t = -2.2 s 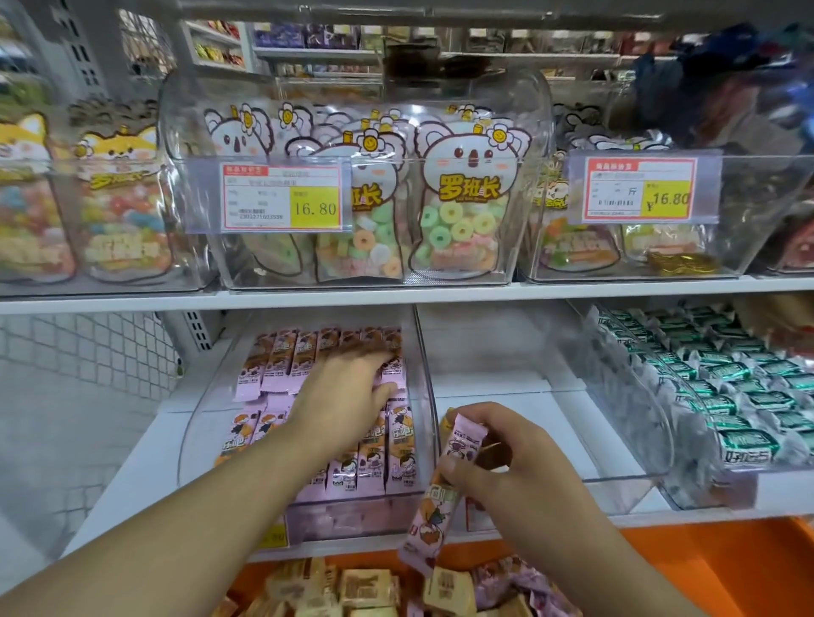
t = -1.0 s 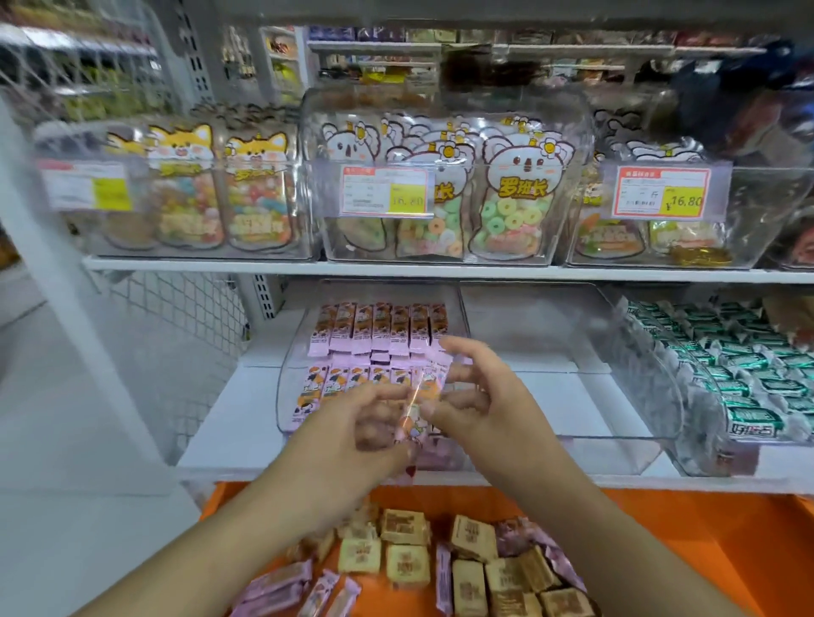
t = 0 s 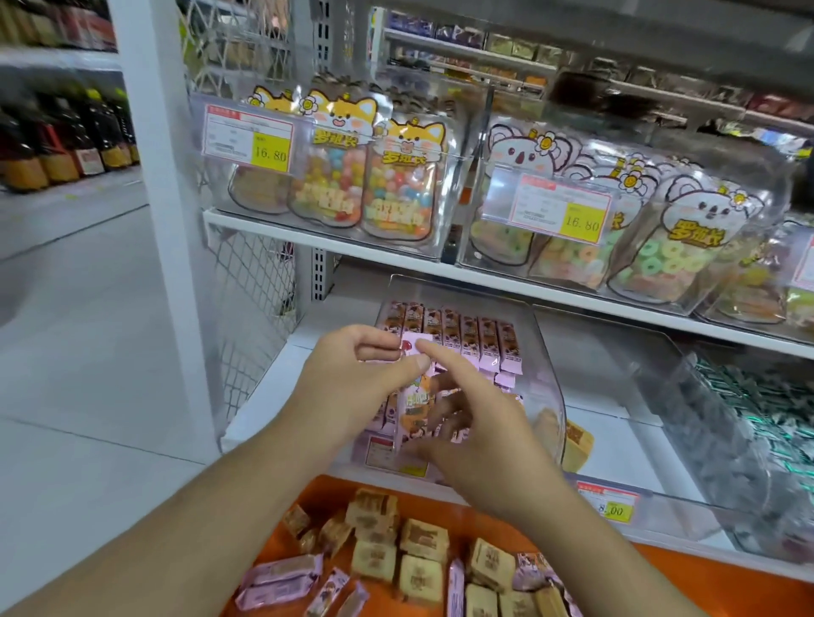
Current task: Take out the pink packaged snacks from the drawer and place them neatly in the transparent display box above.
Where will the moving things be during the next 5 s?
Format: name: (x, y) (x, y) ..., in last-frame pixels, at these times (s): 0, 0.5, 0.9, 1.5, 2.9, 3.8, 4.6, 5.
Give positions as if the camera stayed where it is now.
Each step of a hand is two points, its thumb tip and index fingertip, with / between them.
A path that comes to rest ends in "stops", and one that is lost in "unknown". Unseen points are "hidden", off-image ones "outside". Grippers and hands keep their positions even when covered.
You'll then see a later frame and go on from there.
pink snack packet: (413, 392) (380, 376) (377, 380) stops
pink snack packet: (327, 593) (327, 593) (327, 593) (327, 593) (373, 612) (492, 526) (430, 370) (402, 375)
pink snack packet: (352, 602) (352, 602) (352, 602) (352, 602) outside (521, 536) (456, 378) (425, 380)
left hand: (428, 350)/(403, 336) (377, 363)/(371, 352) (366, 366)/(363, 353) (358, 589)/(340, 587) outside/(368, 610) (513, 595)/(490, 527) (400, 425)/(404, 356) (402, 448)/(411, 382)
right hand: (403, 453)/(417, 344) (365, 400)/(377, 345) (375, 395)/(395, 339) outside/(386, 578) outside/(432, 611) (538, 558)/(535, 496) (443, 355)/(462, 327) (409, 375)/(425, 335)

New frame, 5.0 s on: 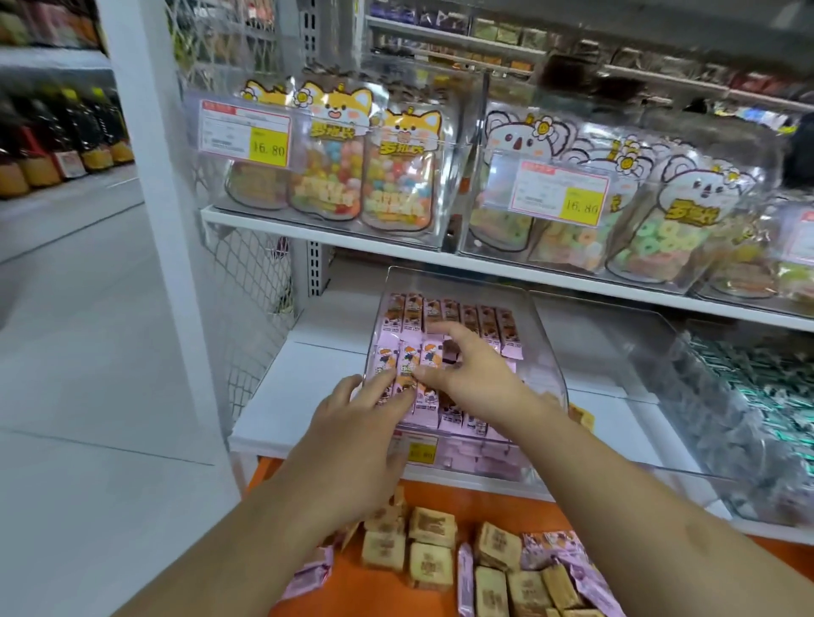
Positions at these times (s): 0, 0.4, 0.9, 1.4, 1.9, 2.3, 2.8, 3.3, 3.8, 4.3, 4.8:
pink snack packet: (466, 579) (466, 579) (466, 579) (466, 579) (466, 579) (466, 579) (466, 579) (469, 598) (490, 598) (554, 551) (518, 504)
pink snack packet: hidden hidden hidden hidden (605, 591) (591, 601) (592, 608) (582, 600) (563, 582) (602, 569) (561, 532)
left hand: (412, 436)/(417, 371) (414, 442)/(417, 369) (415, 448)/(415, 360) (523, 573)/(525, 501) outside/(499, 579) outside/(490, 580) outside outside/(482, 596) outside/(471, 582) (560, 581)/(565, 541) (561, 525)/(538, 503)
right hand: (414, 364)/(427, 324) (417, 405)/(431, 345) (421, 409)/(445, 337) (539, 548)/(532, 505) outside/(595, 566) outside/(586, 583) outside (577, 615)/(588, 607) (554, 570)/(563, 555) (596, 561)/(582, 525) (546, 489)/(531, 506)

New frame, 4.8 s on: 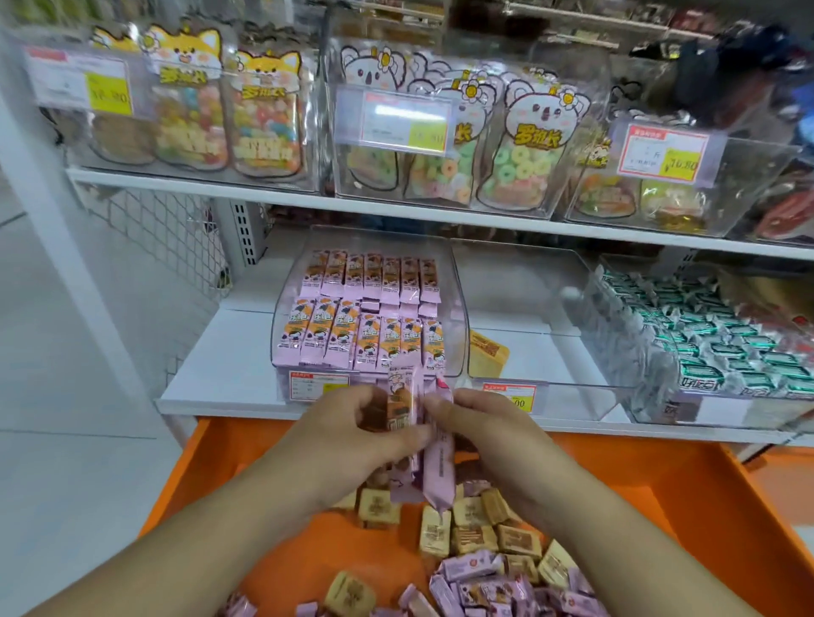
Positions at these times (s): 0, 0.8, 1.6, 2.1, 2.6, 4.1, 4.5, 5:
pink snack packet: (403, 420) (368, 404) (385, 380) (378, 322) (364, 329) stops
pink snack packet: (439, 439) (460, 423) (412, 387) (400, 327) (388, 331) stops
pink snack packet: hidden hidden hidden hidden hidden (577, 506) (565, 522) (544, 505)
left hand: (431, 430)/(419, 417) (391, 422)/(372, 385) (403, 410)/(388, 350) (376, 364)/(375, 299) (371, 377)/(365, 312) (491, 571)/(484, 539) (481, 569)/(483, 547) (471, 572)/(478, 539)
right hand: (423, 403)/(420, 423) (463, 391)/(475, 381) (394, 359)/(404, 321) (391, 299)/(395, 289) (373, 342)/(382, 297) (562, 518)/(571, 495) (568, 529)/(574, 519) (553, 519)/(561, 524)

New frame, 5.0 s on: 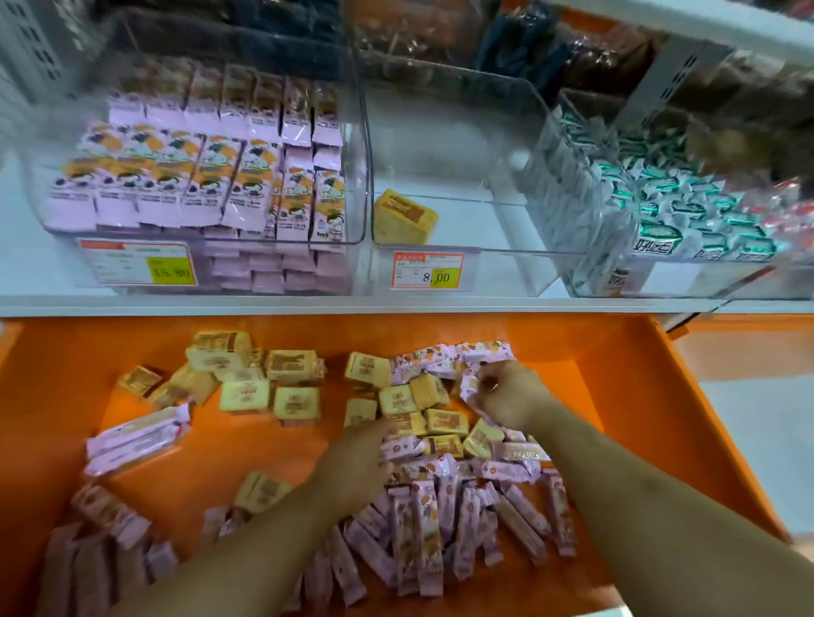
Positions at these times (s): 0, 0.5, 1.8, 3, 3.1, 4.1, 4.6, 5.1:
pink snack packet: (401, 448) (410, 451) (198, 337) (269, 170) (280, 174) (288, 182) stops
pink snack packet: (472, 388) (442, 409) (306, 328) (327, 188) (332, 187) (326, 180) stops
pink snack packet: hidden hidden hidden hidden hidden hidden (399, 511) (407, 477)
left hand: (392, 459)/(401, 427) (415, 465)/(417, 444) (218, 321)/(214, 292) (286, 216)/(283, 113) (295, 206)/(293, 114) (275, 177)/(285, 115) (373, 338)/(380, 305) (398, 503)/(401, 466)
right hand: (481, 401)/(488, 405) (433, 407)/(442, 409) (297, 272)/(282, 261) (314, 208)/(303, 136) (322, 205)/(314, 140) (334, 211)/(319, 137) (421, 325)/(403, 274) (444, 470)/(429, 445)

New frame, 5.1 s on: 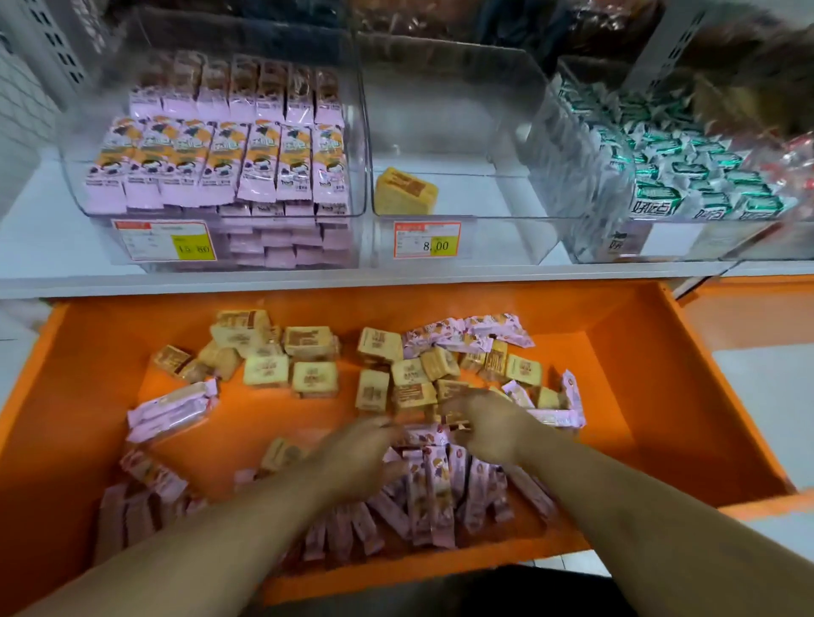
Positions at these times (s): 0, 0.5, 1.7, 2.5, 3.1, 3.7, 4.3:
pink snack packet: (417, 436) (425, 434) (371, 374) (34, 165) (30, 88) (105, 51) (116, 49)
pink snack packet: hidden (444, 426) (407, 384) (178, 175) (176, 134) (175, 74) (168, 66)
left hand: (411, 461)/(413, 430) (413, 447)/(430, 410) (388, 410)/(377, 367) (136, 161)/(61, 89) (127, 186)/(69, 38) (141, 73)/(136, 33) (117, 60)/(121, 13)
right hand: (453, 433)/(439, 411) (445, 432)/(439, 427) (404, 387)/(412, 361) (149, 277)/(146, 96) (179, 188)/(154, 82) (168, 82)/(163, 40) (152, 66)/(163, 18)

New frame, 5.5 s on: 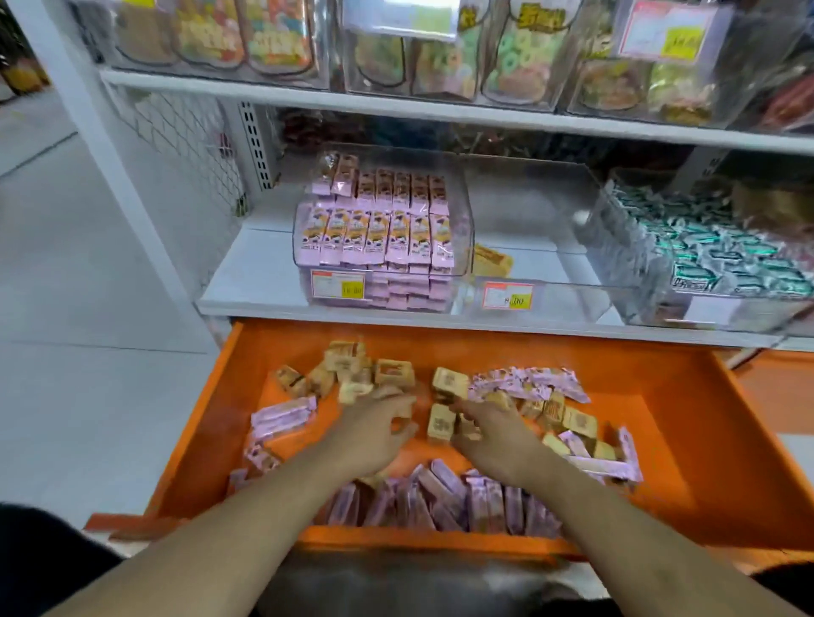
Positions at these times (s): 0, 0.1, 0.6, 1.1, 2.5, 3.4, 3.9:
pink snack packet: hidden hidden (388, 487) (387, 469) (411, 336) (396, 311) (397, 281)
pink snack packet: hidden hidden (440, 472) (446, 465) (444, 329) (425, 310) (421, 285)
left hand: (416, 425)/(416, 397) (409, 447)/(408, 416) (395, 508)/(409, 469) (393, 491)/(396, 461) (436, 318)/(423, 305) (413, 276)/(382, 240) (406, 314)/(396, 244)
right hand: (453, 437)/(452, 409) (448, 457)/(443, 428) (442, 489)/(422, 456) (452, 481)/(443, 469) (435, 307)/(432, 278) (426, 314)/(433, 263) (412, 321)/(421, 282)

